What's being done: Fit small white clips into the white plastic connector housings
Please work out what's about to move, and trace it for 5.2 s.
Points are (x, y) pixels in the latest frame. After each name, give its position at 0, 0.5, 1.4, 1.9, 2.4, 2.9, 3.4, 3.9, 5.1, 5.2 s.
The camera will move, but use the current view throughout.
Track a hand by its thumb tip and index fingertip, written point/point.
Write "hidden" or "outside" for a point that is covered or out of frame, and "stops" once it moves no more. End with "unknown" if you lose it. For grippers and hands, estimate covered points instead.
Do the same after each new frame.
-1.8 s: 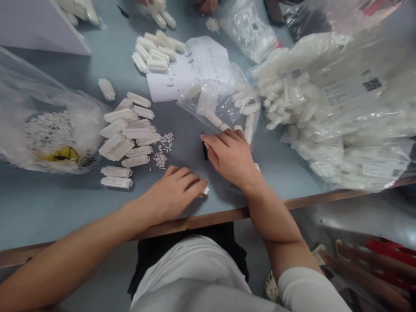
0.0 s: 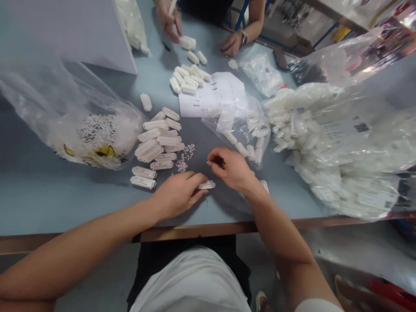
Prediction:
white plastic connector housing: (207, 185) (205, 179) (202, 182) (206, 175) (206, 175) (206, 177) (214, 202) (212, 200) (199, 178) (199, 178)
left hand: (205, 190)/(205, 183) (205, 182)/(203, 176) (202, 184)/(204, 178) (200, 178)/(203, 176) (199, 177)/(203, 176) (201, 180)/(203, 179) (212, 208)/(206, 203) (210, 206)/(205, 200) (202, 180)/(198, 178) (201, 181)/(198, 178)
right hand: (211, 163)/(208, 163) (208, 174)/(205, 176) (202, 180)/(207, 179) (202, 178)/(206, 170) (200, 179)/(206, 171) (201, 180)/(208, 173) (195, 163)/(193, 164) (193, 159)/(191, 162) (205, 174)/(201, 176) (206, 174)/(201, 177)

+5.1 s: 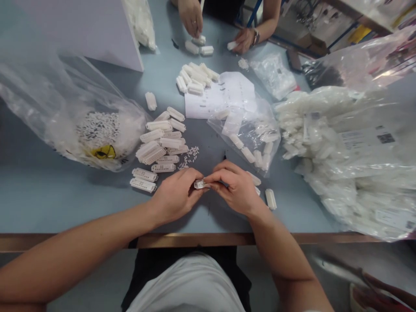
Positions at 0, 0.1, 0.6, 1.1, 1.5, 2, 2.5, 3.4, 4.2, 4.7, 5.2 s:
white plastic connector housing: (201, 184) (201, 184) (209, 187) (215, 208) (213, 205) (204, 180) (203, 180) (203, 182) (213, 206) (210, 197) (203, 179)
left hand: (204, 187)/(200, 184) (203, 187)/(200, 184) (202, 189)/(205, 188) (210, 212)/(206, 211) (209, 211)/(207, 207) (207, 185)/(200, 180) (207, 184)/(199, 180) (203, 185)/(201, 183) (209, 212)/(207, 208) (208, 202)/(205, 196) (205, 184)/(197, 179)
right hand: (208, 181)/(203, 182) (209, 181)/(204, 183) (203, 190)/(207, 179) (198, 166)/(195, 167) (198, 160)/(195, 162) (220, 168)/(218, 171) (210, 176)/(207, 180) (208, 180)/(203, 176) (193, 161)/(189, 163) (212, 168)/(209, 167) (216, 173)/(213, 172)

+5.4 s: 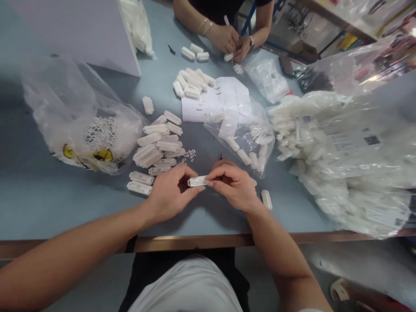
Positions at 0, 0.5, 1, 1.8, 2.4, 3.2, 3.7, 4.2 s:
white plastic connector housing: (199, 181) (200, 184) (201, 187) (206, 200) (210, 211) (198, 180) (199, 182) (203, 188)
left hand: (202, 186)/(195, 182) (202, 187)/(197, 184) (201, 189)/(198, 187) (204, 206)/(201, 203) (203, 217)/(204, 214) (200, 185)/(194, 181) (200, 186)/(195, 184) (198, 190)/(198, 189)
right hand: (208, 181)/(207, 181) (206, 184)/(205, 183) (205, 188)/(207, 184) (208, 191)/(205, 174) (194, 161)/(191, 164) (211, 178)/(208, 178) (211, 181)/(207, 183) (205, 190)/(206, 181)

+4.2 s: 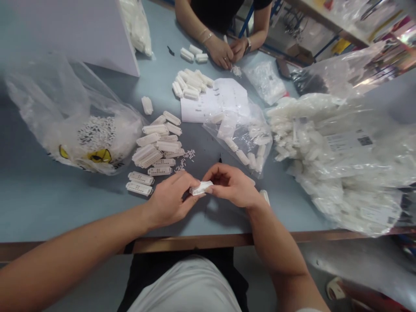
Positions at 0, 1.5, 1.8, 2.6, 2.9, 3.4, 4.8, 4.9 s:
white plastic connector housing: (202, 188) (198, 179) (197, 179) (203, 193) (205, 200) (204, 196) (200, 184) (202, 185)
left hand: (198, 190)/(198, 189) (200, 184)/(193, 180) (199, 184)/(192, 180) (202, 196)/(199, 194) (203, 205)/(201, 200) (202, 200)/(200, 196) (197, 187)/(196, 185) (197, 188)/(197, 186)
right hand: (205, 190)/(206, 181) (211, 177)/(211, 175) (206, 180)/(207, 179) (209, 174)/(207, 168) (200, 158)/(198, 159) (208, 161)/(205, 161) (207, 185)/(207, 178) (207, 188)/(207, 176)

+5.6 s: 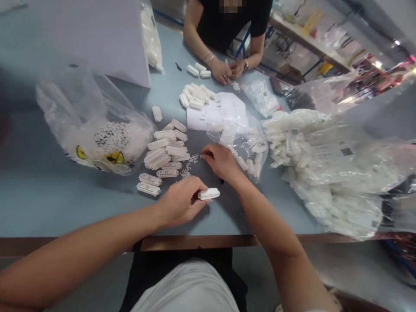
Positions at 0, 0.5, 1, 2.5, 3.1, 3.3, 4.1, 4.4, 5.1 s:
white plastic connector housing: (209, 194) (205, 183) (203, 178) (207, 187) (212, 200) (212, 199) (203, 180) stops
left hand: (206, 198)/(205, 194) (207, 189)/(200, 184) (207, 183)/(198, 179) (205, 191)/(204, 188) (207, 204)/(209, 199) (208, 203)/(208, 199) (206, 186)/(198, 180) (206, 182)/(196, 178) (203, 182)/(196, 179)
right hand: (204, 156)/(201, 156) (216, 163)/(215, 162) (217, 175)/(213, 176) (214, 188)/(212, 177) (199, 161)/(197, 163) (202, 163)/(199, 164) (218, 166)/(219, 164) (216, 175)/(214, 176) (215, 177)/(209, 181)

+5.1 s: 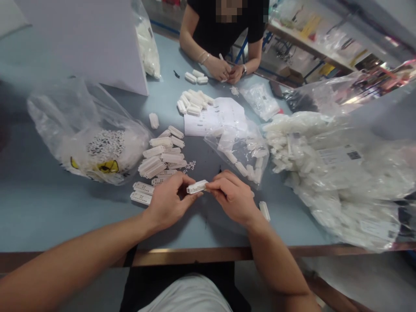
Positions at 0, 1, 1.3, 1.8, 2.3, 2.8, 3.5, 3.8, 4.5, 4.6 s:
white plastic connector housing: (198, 186) (201, 192) (205, 199) (204, 201) (199, 188) (197, 187) (198, 188) stops
left hand: (200, 191)/(193, 188) (201, 196)/(196, 192) (203, 203)/(198, 199) (203, 206)/(200, 201) (203, 194)/(193, 189) (200, 192)/(192, 188) (200, 194)/(194, 190) (200, 195)/(196, 192) (196, 194)/(196, 192) (195, 195)/(197, 193)
right hand: (211, 186)/(205, 190) (206, 192)/(206, 184) (207, 172)/(206, 168) (199, 163)/(196, 164) (216, 177)/(216, 174) (211, 187)/(208, 188) (210, 189)/(206, 193) (211, 191)/(209, 192) (209, 193)/(210, 195) (209, 193)/(211, 196)

